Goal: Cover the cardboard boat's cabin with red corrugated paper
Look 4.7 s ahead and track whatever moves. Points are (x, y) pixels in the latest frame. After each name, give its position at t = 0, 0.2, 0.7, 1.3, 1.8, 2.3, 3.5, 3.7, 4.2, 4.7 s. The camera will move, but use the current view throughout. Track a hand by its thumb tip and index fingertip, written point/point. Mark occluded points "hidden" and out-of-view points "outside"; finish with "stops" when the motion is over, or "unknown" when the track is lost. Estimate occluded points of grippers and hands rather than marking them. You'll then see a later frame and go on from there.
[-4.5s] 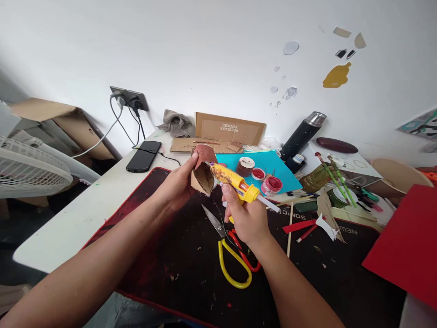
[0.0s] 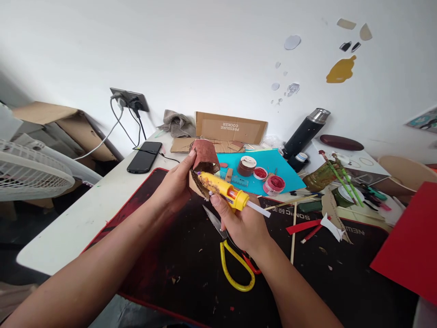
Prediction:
cardboard boat with brown cabin: (203, 166) (203, 166) (205, 166) (204, 166) (205, 166) (204, 167) (193, 159) (193, 160) (148, 133) (143, 130)
yellow hot glue gun: (225, 190) (225, 191) (226, 191) (226, 191) (225, 191) (225, 191) (234, 185) (236, 184) (208, 198) (161, 222)
left hand: (198, 148)/(209, 157) (199, 149)/(208, 158) (201, 150)/(209, 161) (200, 150)/(212, 162) (200, 149)/(213, 161) (200, 149)/(214, 160) (180, 140)/(194, 145) (182, 141)/(197, 147) (128, 120)/(148, 120) (119, 112)/(136, 113)
right hand: (209, 194)/(205, 197) (209, 196)/(207, 204) (211, 193)/(209, 205) (211, 192)/(211, 207) (210, 193)/(206, 204) (210, 193)/(205, 202) unknown

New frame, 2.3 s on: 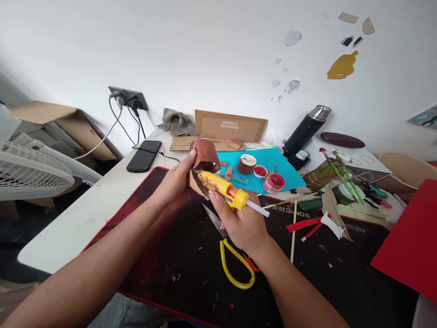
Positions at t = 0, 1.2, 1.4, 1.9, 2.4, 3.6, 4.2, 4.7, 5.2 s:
cardboard boat with brown cabin: (203, 165) (192, 158) (192, 159) (147, 132) (142, 129) (178, 150) (192, 163) (197, 169) (200, 172)
yellow hot glue gun: (223, 190) (235, 184) (237, 183) (211, 196) (170, 217) (175, 224) stops
small red corrugated paper piece with white back: hidden hidden hidden hidden (231, 200) (228, 205) (218, 182) (217, 178) (222, 178)
left hand: (199, 148)/(213, 158) (179, 138)/(194, 144) (181, 139)/(196, 146) (126, 118)/(146, 118) (117, 110)/(134, 111) (168, 131)/(179, 134) (188, 147)/(195, 151) (193, 155)/(203, 155) (197, 158)/(206, 158)

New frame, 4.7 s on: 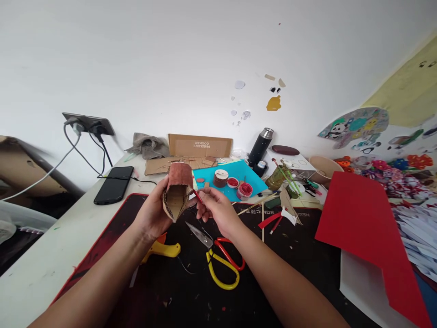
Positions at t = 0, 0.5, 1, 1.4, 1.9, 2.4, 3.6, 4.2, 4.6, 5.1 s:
cardboard boat with brown cabin: (178, 190) (181, 192) (174, 185) (177, 188) (186, 192) (190, 195) (193, 197) stops
left hand: (172, 177)/(182, 177) (177, 179)/(186, 179) (167, 176)/(177, 176) (172, 177)/(182, 177) (182, 182)/(192, 182) (187, 181)/(196, 184) (194, 183)/(195, 188) stops
right hand: (197, 190)/(197, 195) (204, 191)/(200, 197) (204, 187)/(204, 196) (205, 188)/(204, 191) (208, 189)/(206, 192) (204, 194)/(203, 198) (201, 198)/(204, 202) (200, 199)/(205, 205) (202, 198)/(212, 198) (199, 202)/(210, 195)

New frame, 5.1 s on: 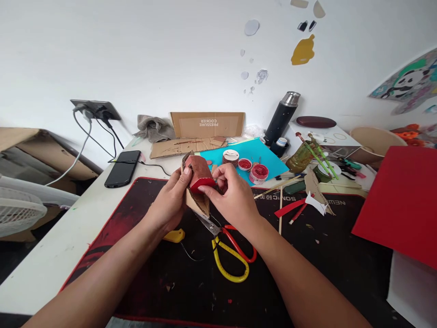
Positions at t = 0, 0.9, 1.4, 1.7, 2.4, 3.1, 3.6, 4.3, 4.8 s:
left hand: (193, 165)/(197, 169) (197, 167)/(196, 166) (196, 166)/(195, 166) (195, 165)/(196, 167) (195, 166)/(196, 169) (193, 165)/(203, 172) (193, 164)/(207, 167) (192, 165)/(206, 170) (195, 168)/(200, 166)
right hand: (202, 187)/(214, 179) (199, 187)/(212, 185) (197, 186)/(210, 188) (197, 187)/(210, 190) (197, 187)/(210, 192) (202, 182)/(215, 181) (205, 178)/(214, 179) (208, 171)/(216, 179) (205, 172)/(216, 180)

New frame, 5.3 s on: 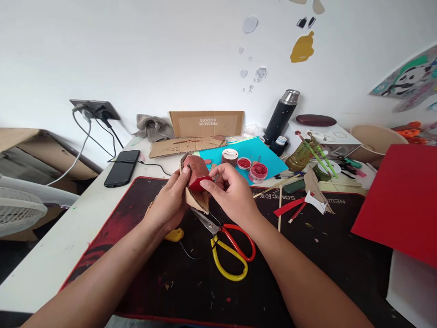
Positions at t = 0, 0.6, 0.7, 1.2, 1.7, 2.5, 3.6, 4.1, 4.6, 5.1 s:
left hand: (192, 165)/(197, 168) (196, 166)/(198, 167) (196, 166)/(198, 166) (196, 167)/(199, 171) (198, 168)/(205, 170) (189, 168)/(206, 170) (191, 166)/(206, 177) (193, 166)/(205, 180) (191, 167)/(203, 163) (202, 179)/(205, 163)
right hand: (201, 180)/(211, 179) (201, 182)/(212, 186) (200, 182)/(212, 186) (199, 179)/(214, 184) (196, 184)/(216, 181) (207, 173)/(213, 177) (200, 181)/(208, 155) (198, 187)/(206, 162) stops

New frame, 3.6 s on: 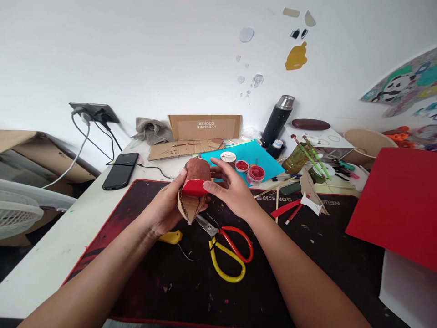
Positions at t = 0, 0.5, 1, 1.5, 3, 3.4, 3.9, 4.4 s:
left hand: (190, 169)/(204, 180) (192, 168)/(203, 183) (190, 170)/(202, 166) (200, 181)/(204, 165) (207, 196)/(201, 167) (206, 196)/(202, 169) (205, 197)/(204, 167) (200, 178)/(202, 169)

